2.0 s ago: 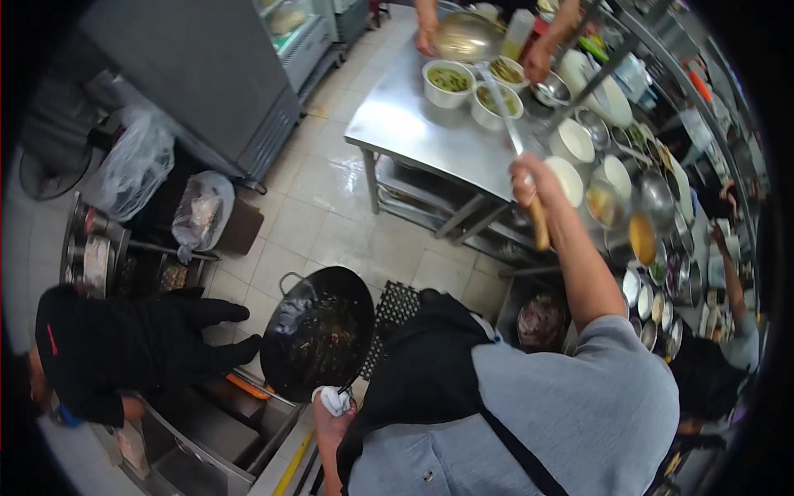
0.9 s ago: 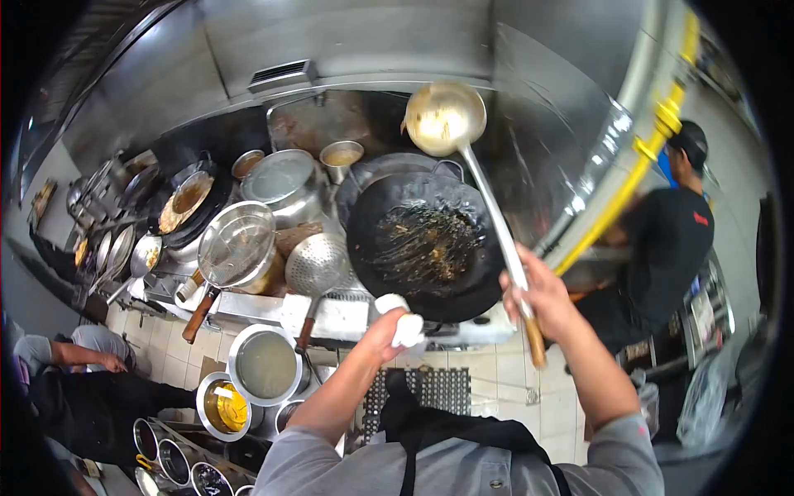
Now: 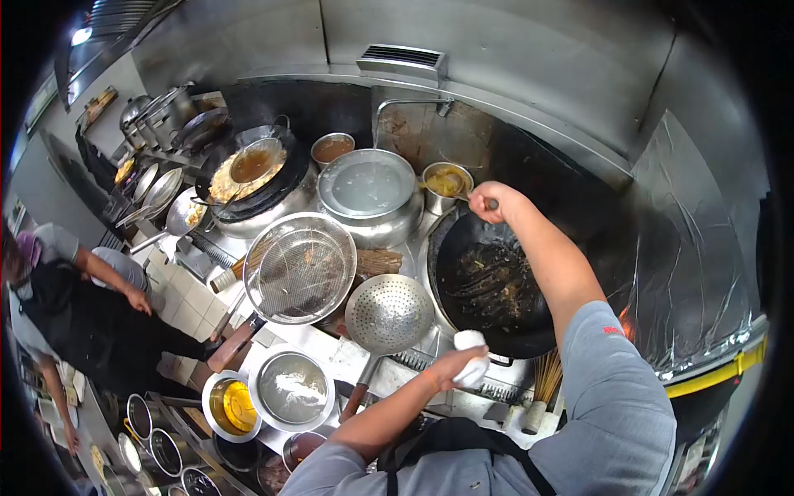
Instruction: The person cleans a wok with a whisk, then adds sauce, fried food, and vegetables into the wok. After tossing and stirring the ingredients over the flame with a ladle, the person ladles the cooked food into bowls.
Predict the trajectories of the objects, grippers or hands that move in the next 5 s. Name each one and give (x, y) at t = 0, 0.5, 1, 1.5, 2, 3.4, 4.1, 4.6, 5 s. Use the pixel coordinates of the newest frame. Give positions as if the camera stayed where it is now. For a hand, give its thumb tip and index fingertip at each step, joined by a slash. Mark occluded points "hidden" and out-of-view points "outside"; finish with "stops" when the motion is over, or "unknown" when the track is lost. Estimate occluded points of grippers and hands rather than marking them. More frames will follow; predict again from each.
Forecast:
long steel ladle with wooden grip: (459, 191) (411, 181) (478, 212) (506, 247) (392, 208) (514, 289) (497, 312) (496, 285) (480, 293)
white cloth: (470, 357) (406, 429) (469, 430) (400, 475) (358, 450) (503, 356) (479, 358) (492, 323) (438, 365)
bamboo wok whisk: (545, 387) (545, 387) (545, 387) (545, 387) hidden (553, 383) (516, 272) (527, 268) (537, 277)
left hand: (484, 346)/(485, 354) (410, 420)/(422, 419) (470, 419)/(479, 415) (399, 478)/(414, 455) (363, 449)/(372, 430) (501, 341)/(520, 355) (476, 339)/(500, 351) (492, 306)/(514, 320) (441, 385)/(427, 360)
right hand: (467, 195)/(473, 194) (435, 222)/(439, 230) (549, 260)/(530, 268) (554, 328)/(551, 319) (409, 223)/(407, 227) (529, 416)/(542, 404) (544, 276)/(544, 269) (533, 301)/(533, 295) (557, 295)/(556, 290)

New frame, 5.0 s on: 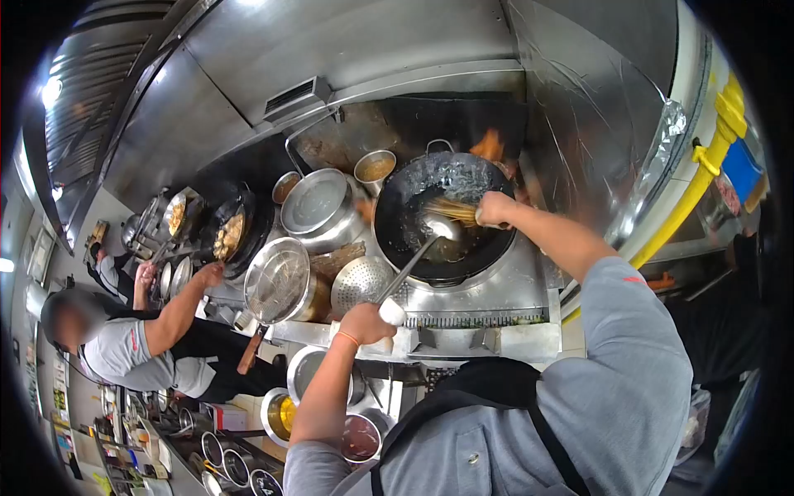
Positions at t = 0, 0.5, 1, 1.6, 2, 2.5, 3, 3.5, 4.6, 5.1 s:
long steel ladle with wooden grip: (424, 248) (377, 252) (351, 276) (354, 285) stops
white cloth: (388, 317) (368, 354) (366, 335) (418, 308) (439, 281) (436, 281) (437, 280) (445, 282) stops
bamboo wok whisk: (462, 212) (470, 205) (443, 251) (420, 193) (425, 190) (427, 206) (444, 229) (474, 218) (429, 198) (418, 192)
left hand: (393, 332)/(382, 317) (375, 355)/(371, 342) (375, 337)/(366, 336) (412, 293)/(421, 296) (439, 271)/(448, 275) (436, 272)/(444, 280) (438, 270)/(446, 274) stops
right hand: (488, 218)/(490, 215) (500, 215)/(491, 201) (465, 248)/(455, 235) (444, 205)/(444, 198) (442, 192)/(443, 189) (450, 214)/(446, 202) (471, 227)/(463, 220) (491, 203)/(490, 199) (447, 204)/(442, 197) (441, 199)/(444, 194)

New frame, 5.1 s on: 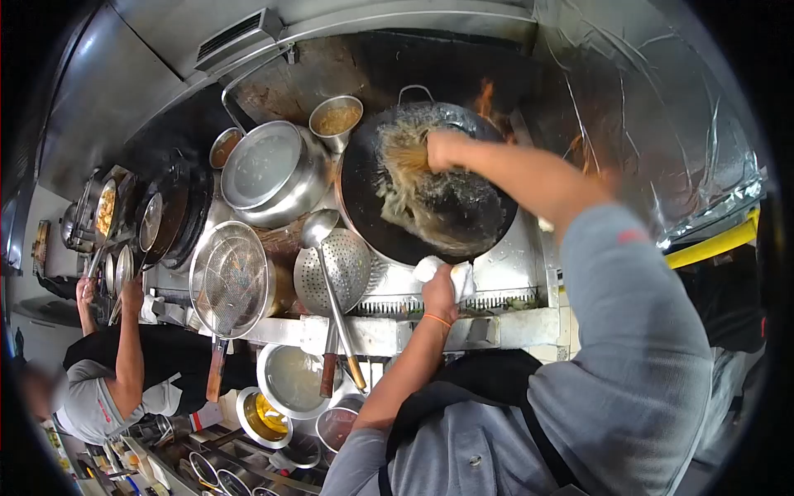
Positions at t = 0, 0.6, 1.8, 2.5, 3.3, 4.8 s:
black wok: (429, 185) (430, 183) (439, 217) (471, 201) (416, 224) (427, 192)
long steel ladle with wooden grip: (325, 270) (325, 270) hidden hidden hidden (378, 273)
white cloth: (447, 275) (446, 275) (401, 320) (425, 320) (372, 327) outside
bamboo wok whisk: (413, 155) (471, 178) (512, 147) (525, 183) (531, 160) (525, 274)
left hand: (446, 262)/(454, 264) (449, 262)/(455, 261) (408, 314)/(406, 318) (448, 327)/(419, 312) (382, 320)/(382, 316) outside/(427, 479)
right hand: (447, 168)/(448, 160) (504, 175)/(503, 166) (540, 175)/(542, 172) (545, 214)/(543, 203) (548, 214)/(557, 192) (480, 379)/(480, 373)

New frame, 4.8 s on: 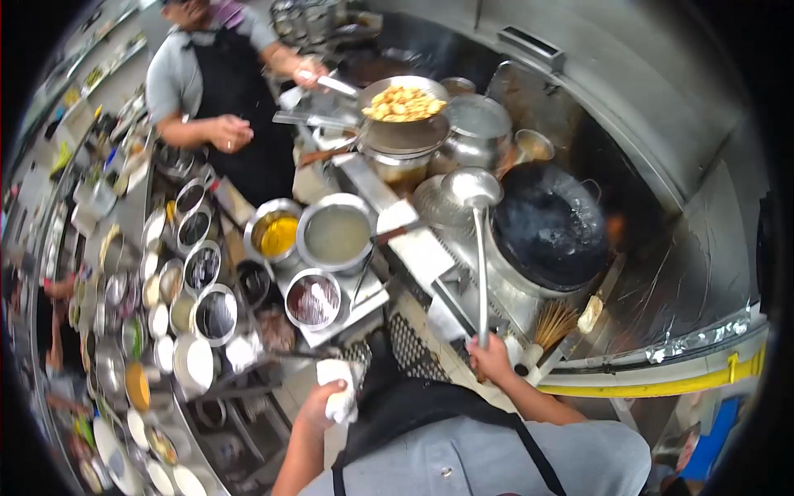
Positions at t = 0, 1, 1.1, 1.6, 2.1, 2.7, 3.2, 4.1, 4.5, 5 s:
long steel ladle with wooden grip: (479, 229) (339, 320) (330, 315) (324, 310) (318, 319) (317, 324) (315, 320) (324, 312) (424, 273) (563, 233)
white cloth: (336, 388) (249, 429) (245, 421) (240, 417) (247, 422) (249, 430) (255, 428) (258, 390) (315, 361) (385, 323)
left hand: (343, 381)/(352, 367) (248, 422)/(256, 416) (244, 417)/(253, 414) (239, 411)/(250, 409) (248, 414)/(256, 410) (253, 421)/(260, 416) (259, 421)/(265, 416) (265, 384)/(272, 372) (323, 354)/(331, 344) (393, 315)/(395, 313)
right hand: (470, 345)/(474, 341) (371, 357)/(374, 343) (363, 354)/(367, 339) (369, 357)/(368, 342) (349, 360)/(350, 353) (338, 350)/(342, 352) (347, 356)/(346, 356) (385, 368)/(376, 365) (511, 352)/(492, 351) (596, 296)/(583, 296)

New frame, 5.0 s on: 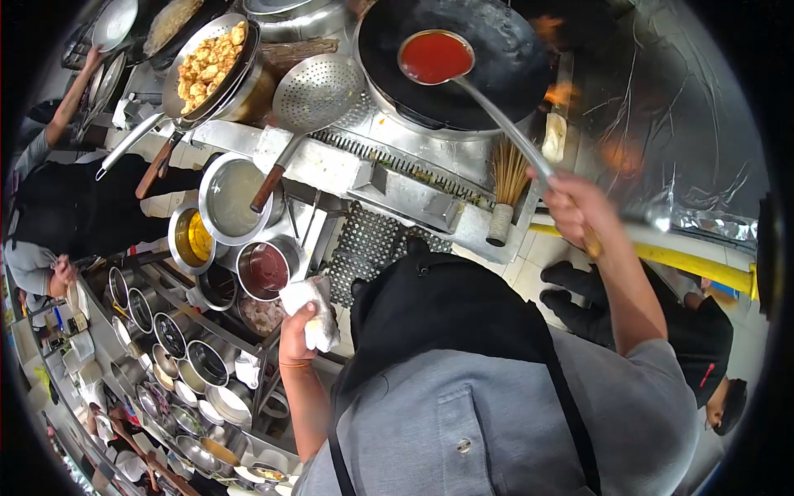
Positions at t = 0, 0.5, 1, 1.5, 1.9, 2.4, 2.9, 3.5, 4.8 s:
long steel ladle with wooden grip: (471, 91) (482, 78) (455, 97) stops
white cloth: (311, 311) (308, 330) (306, 400) (334, 416) (313, 422) (336, 434) (339, 437) (342, 440) hidden
perforated skimmer with steel handle: (207, 68) (207, 68) (207, 68) (207, 68) (207, 68) (207, 68) (198, 72) (190, 82) (175, 91)
golden fried food pieces: (210, 67) (210, 67) (210, 67) (210, 67) (210, 67) (210, 67) (199, 71) (184, 87) (169, 100)
left hand: (311, 304)/(316, 286) (308, 320)/(319, 313) (301, 393)/(307, 386) (326, 410)/(333, 405) (310, 416)/(315, 411) (332, 432)/(339, 429) (328, 434)/(332, 432) (333, 433)/(338, 433) (308, 408)/(314, 407)
right hand: (553, 179)/(533, 176) (533, 165)/(533, 140) (314, 197)/(283, 166) (300, 353)/(279, 339) (134, 275)/(134, 275) (126, 110)/(128, 133) (129, 139)/(122, 118) (140, 148)/(134, 147) (120, 161)/(135, 187)

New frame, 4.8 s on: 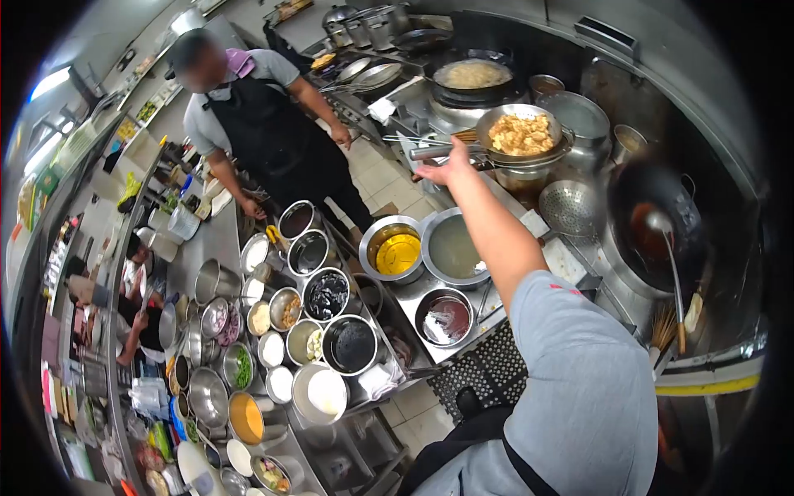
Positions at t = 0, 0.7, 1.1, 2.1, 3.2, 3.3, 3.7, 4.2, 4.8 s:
long steel ladle with wooden grip: (670, 254) (670, 254) (670, 254) (670, 254) (670, 254) (670, 254) (670, 254) (676, 242) (679, 225)
white cloth: hidden hidden hidden (426, 429) (532, 328) (513, 326) (500, 297) (573, 289) (629, 258)
perforated skimmer with steel handle: (519, 133) (518, 133) (519, 133) (680, 205) (652, 136) (626, 124) (537, 128) (558, 125) (558, 125)
golden fried food pieces: (520, 135) (520, 135) (517, 134) (675, 207) (642, 219) (642, 219) (642, 219) (642, 219) (644, 210)
left hand: (391, 450)/(398, 453) (387, 427)/(394, 431) (392, 420)/(398, 425) (438, 426)/(444, 432) (544, 328)/(538, 319) (525, 323)/(521, 312) (511, 300)/(511, 289) (583, 284)/(580, 283) (630, 248)/(637, 255)
right hand: (451, 134)/(431, 162) (450, 124)/(435, 128) (450, 113)/(442, 117) (689, 261)/(694, 267) (668, 217)/(670, 218) (640, 191)/(641, 195) (506, 154)/(505, 157) (680, 296)/(688, 286) (681, 277)/(677, 278)

